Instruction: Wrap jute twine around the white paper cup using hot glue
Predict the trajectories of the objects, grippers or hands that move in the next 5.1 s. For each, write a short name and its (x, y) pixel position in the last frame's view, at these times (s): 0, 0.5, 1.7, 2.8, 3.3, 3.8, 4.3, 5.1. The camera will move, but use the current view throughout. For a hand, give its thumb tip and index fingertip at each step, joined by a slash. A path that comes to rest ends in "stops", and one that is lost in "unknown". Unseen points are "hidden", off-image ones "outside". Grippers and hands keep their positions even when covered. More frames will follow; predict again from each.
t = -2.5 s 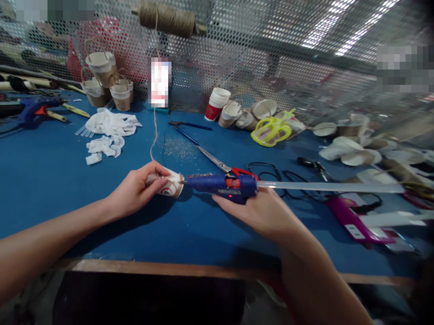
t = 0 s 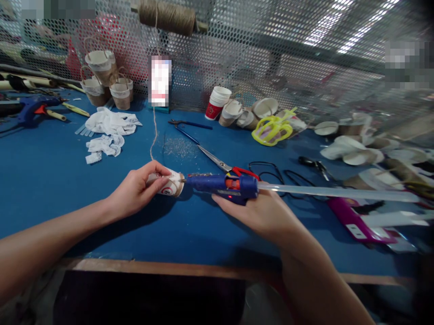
white paper cup with twine-wrapped base: (170, 183) (171, 183) (172, 185) (172, 184) (171, 183) (171, 183) (170, 180) (180, 204)
blue hot glue gun: (229, 185) (228, 190) (231, 181) (229, 180) (228, 190) (229, 184) (243, 141) (241, 154)
left hand: (168, 178)/(169, 177) (168, 178)/(168, 178) (166, 185)/(169, 183) (166, 185)/(168, 183) (167, 180)/(169, 180) (167, 180)/(168, 179) (166, 178)/(168, 176) (174, 204)/(182, 199)
right hand: (216, 194)/(219, 200) (216, 197)/(219, 204) (217, 192)/(224, 198) (219, 190)/(225, 197) (219, 199)/(222, 210) (215, 197)/(228, 204) (235, 147)/(238, 157) (165, 170)/(161, 176)

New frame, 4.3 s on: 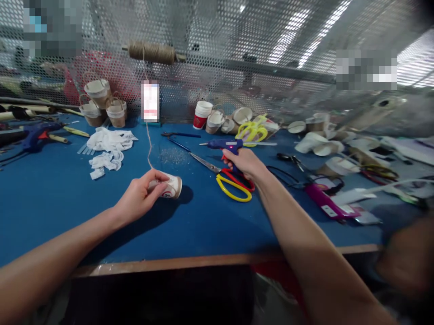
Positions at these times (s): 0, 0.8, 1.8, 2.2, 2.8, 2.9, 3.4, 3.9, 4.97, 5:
white paper cup with twine-wrapped base: (169, 186) (180, 205) (178, 204) (178, 202) (179, 201) (177, 200) (177, 200) (172, 185) (178, 208) (179, 208)
blue hot glue gun: (227, 146) (224, 158) stops
jute twine strand: (150, 147) (159, 153) (191, 152) (189, 155) (184, 160) (182, 160) (178, 161) (176, 158) (170, 162) (170, 162)
left hand: (165, 184)/(167, 183) (175, 206)/(182, 201) (176, 201)/(181, 191) (175, 203)/(182, 194) (172, 206)/(180, 196) (171, 206)/(179, 195) (171, 205)/(178, 195) (168, 195)/(174, 182) (178, 208)/(189, 196) (179, 208)/(188, 197)
right hand: (222, 152)/(225, 160) (165, 176)/(161, 182) (191, 167)/(190, 173) (189, 170)/(189, 177) (183, 175)/(184, 184) (183, 177)/(183, 184) (178, 181)/(180, 189) (189, 172)/(192, 184) (177, 186)/(176, 188) (176, 187)/(176, 188)

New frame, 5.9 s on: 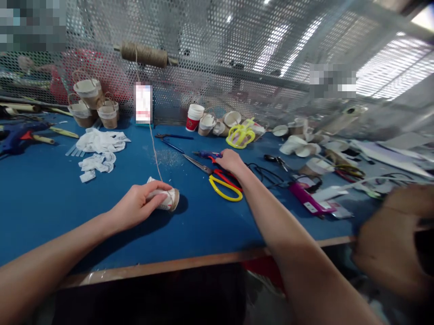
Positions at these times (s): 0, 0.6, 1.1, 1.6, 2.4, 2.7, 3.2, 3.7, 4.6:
blue hot glue gun: (213, 156) (218, 149) (214, 154) (214, 177) (213, 183) (214, 184) (214, 183) (215, 187) (213, 182)
right hand: (215, 161)/(216, 159) (219, 155)/(222, 150) (209, 167)/(207, 167) (204, 192)/(214, 193) (206, 193)/(207, 197) (208, 195)/(207, 199) (210, 195)/(208, 201) (209, 196)/(210, 200) (211, 190)/(209, 198)

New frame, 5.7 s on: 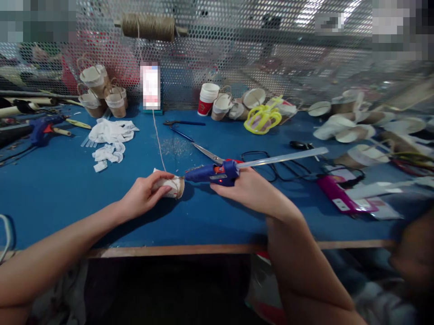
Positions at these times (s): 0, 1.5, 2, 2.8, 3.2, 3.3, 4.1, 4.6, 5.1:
blue hot glue gun: (217, 173) (217, 173) (218, 172) (219, 174) (220, 174) (220, 178) (219, 182) (221, 175) (217, 171)
right hand: (213, 183)/(217, 187) (213, 182)/(224, 187) (214, 184)/(228, 189) (215, 185)/(222, 188) (216, 186)/(223, 189) (216, 187)/(222, 191) (217, 192)/(221, 195) (217, 187)/(225, 191) (213, 182)/(223, 185)

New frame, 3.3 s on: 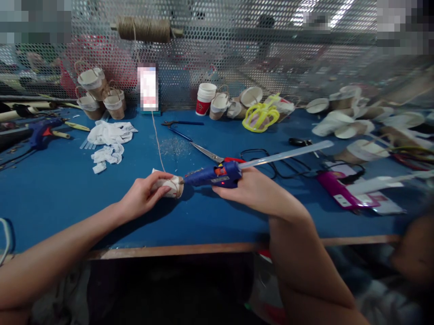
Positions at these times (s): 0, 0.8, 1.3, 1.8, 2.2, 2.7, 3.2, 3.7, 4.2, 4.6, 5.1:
white paper cup with twine-wrapped base: (170, 185) (169, 185) (170, 185) (170, 186) (170, 186) (171, 184) (173, 188) (172, 190) (174, 193) (172, 191) (170, 188)
blue hot glue gun: (218, 175) (217, 180) (219, 172) (215, 169) (210, 168) (228, 134) (224, 147) stops
jute twine strand: (158, 144) (158, 144) (158, 144) (158, 144) (158, 144) (158, 144) (164, 144) (181, 128) (179, 138) (177, 142) (172, 143)
left hand: (167, 186)/(173, 178) (167, 184)/(172, 177) (168, 188)/(173, 179) (168, 189)/(173, 180) (168, 188)/(174, 179) (169, 188)/(175, 178) (172, 195)/(181, 185) (172, 188)/(175, 175) (170, 195)/(177, 183) (168, 198)/(177, 188) (172, 204)/(183, 195)
right hand: (215, 186)/(221, 189) (216, 190)/(220, 193) (216, 185)/(224, 189) (212, 181)/(222, 183) (206, 182)/(222, 184) (226, 139)/(228, 150) (174, 157)/(174, 162) (183, 160)/(183, 161) (180, 165)/(181, 168) (176, 170)/(178, 173) (175, 172)/(179, 172)

